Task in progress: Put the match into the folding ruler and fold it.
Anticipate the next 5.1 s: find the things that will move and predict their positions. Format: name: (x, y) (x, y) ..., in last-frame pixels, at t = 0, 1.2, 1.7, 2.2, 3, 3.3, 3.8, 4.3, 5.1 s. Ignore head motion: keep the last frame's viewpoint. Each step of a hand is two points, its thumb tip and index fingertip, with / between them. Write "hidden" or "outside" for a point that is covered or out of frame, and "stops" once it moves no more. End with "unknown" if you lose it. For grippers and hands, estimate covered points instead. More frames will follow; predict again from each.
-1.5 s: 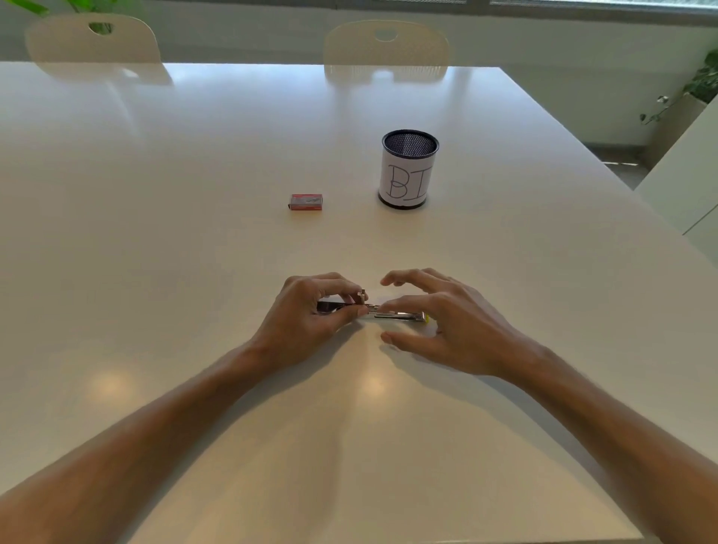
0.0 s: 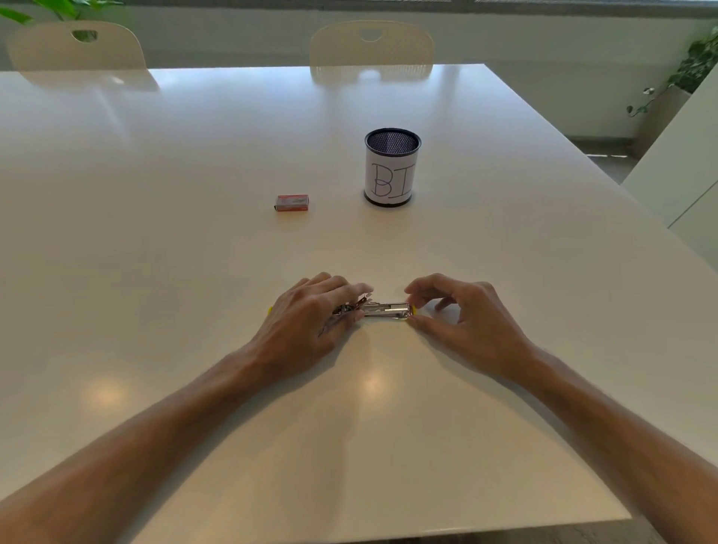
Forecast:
yellow and silver stapler: (355, 310) (353, 311) (352, 311) (350, 310) (345, 309) (345, 310) (352, 300) (358, 278) (381, 307)
left hand: (360, 310)/(371, 288) (360, 311)/(382, 300) (370, 308)/(386, 306) (366, 308)/(380, 294) (315, 321)/(312, 307) (298, 319)/(293, 313) (345, 281)/(351, 262) (378, 298)/(370, 261) (389, 315)/(394, 294)
right hand: (411, 317)/(406, 293) (410, 318)/(403, 307) (410, 316)/(402, 306) (410, 317)/(402, 306) (411, 316)/(404, 301) (407, 317)/(400, 294) (399, 314)/(396, 298) (374, 281)/(383, 257) (381, 269)/(357, 277)

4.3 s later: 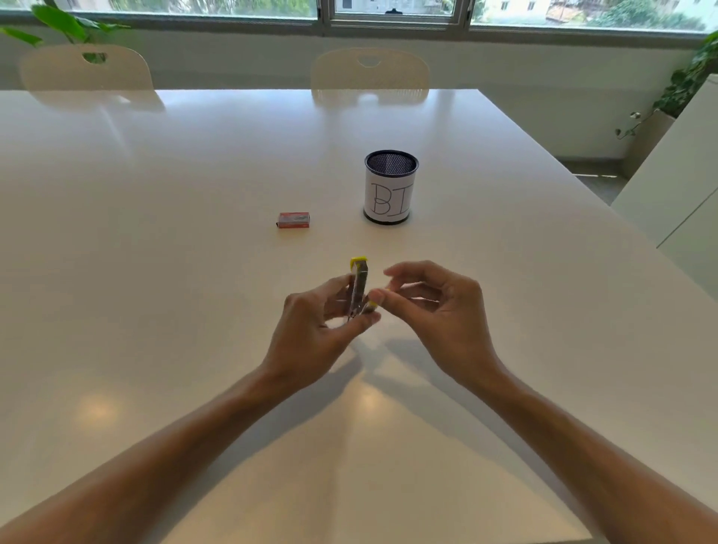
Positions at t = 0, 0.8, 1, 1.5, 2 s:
yellow and silver stapler: (359, 294) (382, 322) (375, 309) (370, 288) (357, 291)
left hand: (378, 314)/(371, 278) (389, 331)/(394, 310) (378, 321)/(387, 294) (306, 294)/(316, 284) (289, 290)/(288, 272)
right hand: (375, 297)/(383, 274) (382, 286)/(358, 293) (373, 300)/(353, 291) (361, 302)/(356, 279) (348, 301)/(345, 276)

